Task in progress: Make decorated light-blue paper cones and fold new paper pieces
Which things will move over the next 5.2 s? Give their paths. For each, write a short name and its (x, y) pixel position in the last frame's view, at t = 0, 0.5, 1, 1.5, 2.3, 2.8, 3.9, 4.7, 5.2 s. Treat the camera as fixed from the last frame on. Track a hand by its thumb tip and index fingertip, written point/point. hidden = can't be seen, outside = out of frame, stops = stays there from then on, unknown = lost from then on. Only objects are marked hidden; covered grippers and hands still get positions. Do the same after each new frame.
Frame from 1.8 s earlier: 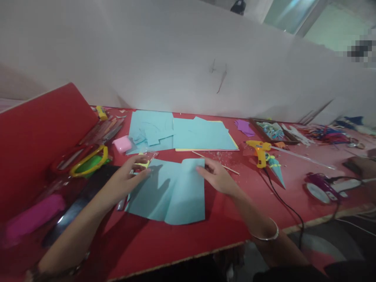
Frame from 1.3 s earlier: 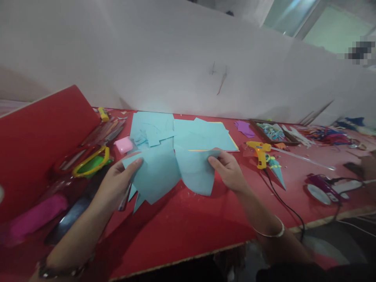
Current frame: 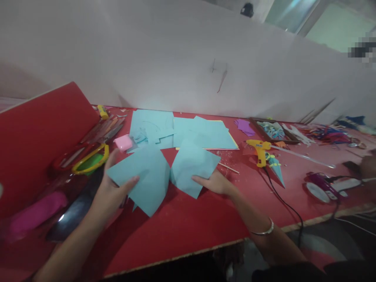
large light-blue paper square: hidden (144, 168) (137, 163) (136, 157) (142, 163) (144, 167) stops
smaller light-blue folding paper: (193, 169) (195, 155) (198, 152) (191, 158) (189, 176) (190, 189) (186, 188) stops
right hand: (193, 178)/(190, 165) (202, 161)/(206, 171) (207, 157)/(205, 160) (199, 164)/(197, 155) (205, 184)/(196, 187) (206, 186)/(205, 188) (181, 183)/(184, 182) stops

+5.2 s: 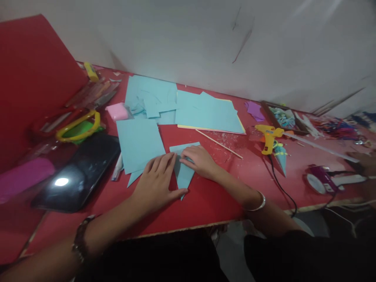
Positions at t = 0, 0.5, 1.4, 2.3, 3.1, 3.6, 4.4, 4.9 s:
left hand: (188, 189)/(180, 155) (188, 191)/(178, 157) (186, 190)/(177, 161) (183, 196)/(186, 173) (170, 224)/(185, 200) (163, 222)/(184, 203) (160, 218)/(184, 203) (159, 220)/(184, 203)
right hand: (178, 160)/(182, 161) (178, 160)/(182, 161) (178, 160)/(183, 161) (179, 158)/(183, 160) (179, 158)/(183, 160) (179, 159)/(183, 160) (179, 159)/(183, 159) (182, 166)/(180, 152)

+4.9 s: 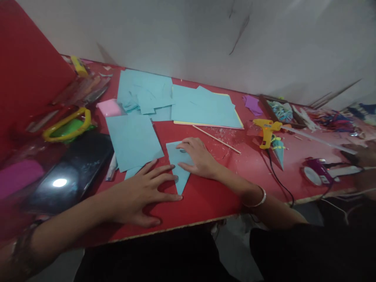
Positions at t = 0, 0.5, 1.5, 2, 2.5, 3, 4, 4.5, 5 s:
smaller light-blue folding paper: (180, 164) (182, 164) (181, 162) (184, 156) (193, 147) (189, 168) (173, 179) (175, 167) (174, 168)
left hand: (157, 218)/(182, 201) (156, 217)/(182, 200) (155, 220)/(181, 201) (163, 205)/(182, 190) (175, 160)/(186, 149) (173, 165)/(192, 160) (161, 199)/(168, 182) (162, 183)/(163, 184) (162, 181)/(150, 184)
right hand: (179, 163)/(177, 149) (182, 188)/(177, 159) (190, 155)/(183, 140) (194, 150)/(192, 147) (206, 150)/(198, 142) (200, 184)/(189, 174) (188, 181)/(180, 180) (181, 181)/(180, 181) (179, 176)/(185, 176)

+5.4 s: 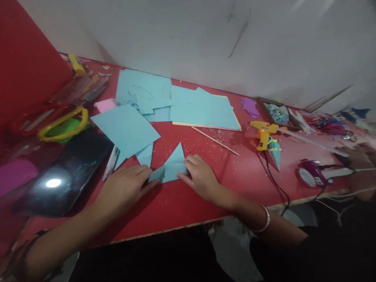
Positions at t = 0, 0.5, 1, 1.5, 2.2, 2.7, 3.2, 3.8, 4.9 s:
light-blue paper strip: hidden hidden hidden hidden hidden hidden hidden (188, 163) (181, 167)
left hand: (156, 180)/(148, 180) (153, 184)/(175, 182) (126, 195)/(156, 187) (125, 195)/(152, 186) (122, 192)/(149, 188) (126, 191)/(149, 187) (160, 174)/(168, 157) (169, 141)/(169, 144) (172, 141)/(165, 152)
right hand: (177, 174)/(185, 174) (177, 174)/(184, 173) (181, 173)/(173, 159) (185, 181)/(165, 184) (208, 177)/(190, 177) (178, 175)/(169, 163) (188, 153)/(179, 158) (191, 146)/(184, 149) (181, 145)/(190, 156)

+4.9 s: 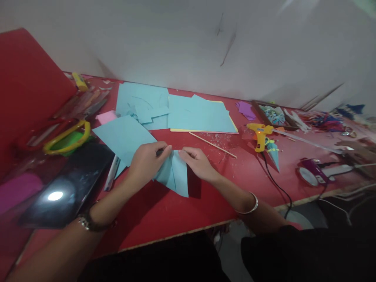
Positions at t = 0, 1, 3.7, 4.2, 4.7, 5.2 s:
smaller light-blue folding paper: (167, 173) (168, 163) (150, 131) (157, 127) (142, 122) (140, 125)
light-blue paper strip: (180, 173) (184, 160) (181, 145) (182, 143) (191, 125) (181, 113)
left hand: (171, 148)/(164, 159) (165, 143)/(160, 153) (170, 146)/(155, 162) (172, 148)/(163, 166) (165, 142)/(156, 162) (167, 145)/(159, 162)
right hand: (179, 151)/(188, 161) (181, 149)/(184, 159) (178, 152)/(180, 165) (180, 148)/(184, 166) (184, 143)/(184, 158) (166, 116)/(171, 125)

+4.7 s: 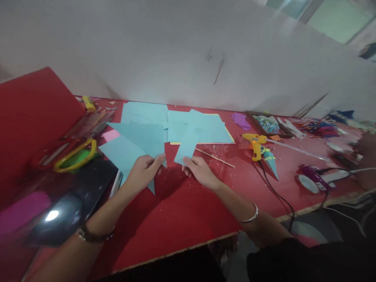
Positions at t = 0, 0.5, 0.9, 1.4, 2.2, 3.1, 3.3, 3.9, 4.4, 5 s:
smaller light-blue folding paper: (145, 139) (143, 142) (142, 142) (145, 144) (171, 171) (173, 160) (170, 159) (175, 175) (175, 183) (175, 176)
light-blue paper strip: (189, 139) (180, 128) (171, 133) (155, 126) stops
left hand: (166, 156)/(158, 175) (168, 159)/(161, 176) (168, 161)/(159, 176) (169, 161)/(160, 177) (171, 166)/(162, 180) (177, 170)/(160, 144) (165, 161)/(152, 143) (166, 171)/(172, 165) (160, 196)/(175, 188) (163, 182)/(159, 189)
right hand: (183, 156)/(184, 170) (166, 131)/(171, 139) (158, 127)/(162, 131) (156, 135)/(164, 144) (182, 162)/(186, 172) (177, 172)/(175, 156) (180, 169)/(183, 146) (186, 172)/(183, 173) (189, 182)/(183, 185) (187, 175)/(191, 182)

